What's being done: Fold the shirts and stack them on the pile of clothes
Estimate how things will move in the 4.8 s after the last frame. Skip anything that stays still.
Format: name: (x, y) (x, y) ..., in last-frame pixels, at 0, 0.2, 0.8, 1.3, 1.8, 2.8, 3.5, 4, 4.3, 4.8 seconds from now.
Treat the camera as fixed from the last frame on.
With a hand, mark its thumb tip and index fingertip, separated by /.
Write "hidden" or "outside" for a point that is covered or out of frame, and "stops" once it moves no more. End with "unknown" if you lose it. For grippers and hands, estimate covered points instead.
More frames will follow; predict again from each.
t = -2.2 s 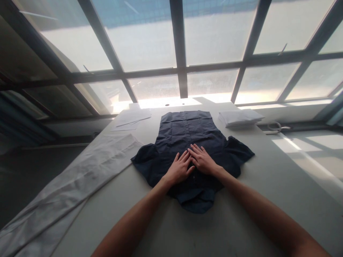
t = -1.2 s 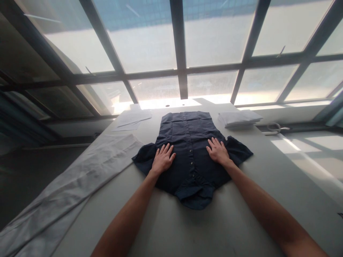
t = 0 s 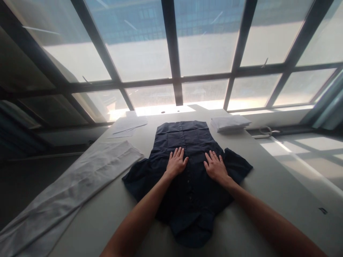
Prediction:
left hand: (188, 157)/(185, 148) (186, 157)/(185, 149) (185, 158)/(184, 149) (186, 158)/(185, 149) (185, 158)/(185, 150) (184, 152)/(182, 145) (186, 166)/(184, 156) (184, 151)/(183, 144) stops
right hand: (206, 162)/(206, 153) (199, 162)/(199, 153) (191, 149)/(192, 142) (201, 141)/(204, 136) (185, 151)/(185, 144) (185, 152)/(185, 144) (187, 162)/(188, 153) (187, 162)/(188, 153) (187, 157)/(187, 149) (198, 142)/(199, 136)

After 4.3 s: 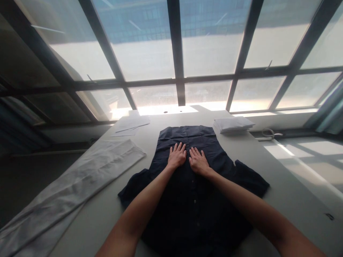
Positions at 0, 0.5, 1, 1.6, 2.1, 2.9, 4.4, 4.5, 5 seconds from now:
left hand: (186, 151)/(185, 145) (186, 152)/(186, 145) (170, 147)/(168, 141) (179, 152)/(177, 146) (186, 149)/(186, 142) (187, 148)/(187, 141) (185, 139)/(185, 133) stops
right hand: (190, 158)/(189, 150) (200, 143)/(202, 137) (203, 142)/(205, 136) (204, 144)/(205, 138) (191, 147)/(191, 140) (200, 134)/(203, 130) (193, 136)/(192, 131) (198, 133)/(199, 129) (185, 137)/(185, 132)

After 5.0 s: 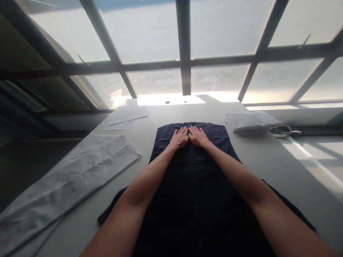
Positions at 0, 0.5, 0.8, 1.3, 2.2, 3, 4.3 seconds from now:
navy button-up shirt: (196, 191) (196, 191) (196, 191) (196, 191) (196, 191) (196, 191) (194, 171)
left hand: (187, 135)/(187, 128) (175, 134)/(174, 128) (177, 172)/(177, 158) (163, 226)/(166, 201) (169, 185)/(170, 169) (161, 178)/(160, 165) (139, 179)/(138, 168)
right hand: (189, 134)/(188, 128) (206, 128)/(208, 121) (201, 159)/(202, 147) (221, 211)/(219, 188) (219, 178)/(219, 163) (227, 172)/(227, 159) (228, 173)/(225, 160)

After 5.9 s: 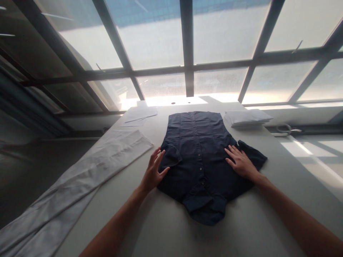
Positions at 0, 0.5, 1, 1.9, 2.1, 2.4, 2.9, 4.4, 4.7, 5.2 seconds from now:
left hand: (167, 166)/(166, 152) (170, 164)/(174, 154) (173, 158)/(176, 157) (182, 154)/(178, 144) (182, 155)/(180, 145) (183, 156)/(183, 146) unknown
right hand: (227, 158)/(225, 149) (227, 158)/(225, 149) (227, 158)/(225, 149) (227, 158)/(224, 149) (237, 149)/(235, 143) (258, 149)/(261, 144) (253, 153)/(256, 153) (227, 152)/(228, 142) (222, 158)/(220, 148) (221, 158)/(219, 149)

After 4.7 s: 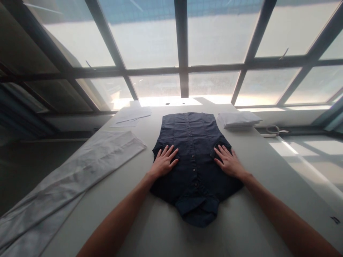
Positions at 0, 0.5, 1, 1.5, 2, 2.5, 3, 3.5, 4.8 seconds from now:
left hand: (178, 160)/(179, 150) (178, 160)/(179, 150) (178, 160)/(179, 150) (202, 166)/(208, 157) (213, 172)/(218, 161) (211, 170)/(217, 160) stops
right hand: (216, 159)/(214, 149) (214, 159)/(212, 151) (219, 156)/(214, 152) (212, 164)/(209, 153) (216, 157)/(214, 148) (229, 149)/(233, 142) (213, 162)/(209, 151) (220, 154)/(217, 148) (213, 163)/(212, 152)

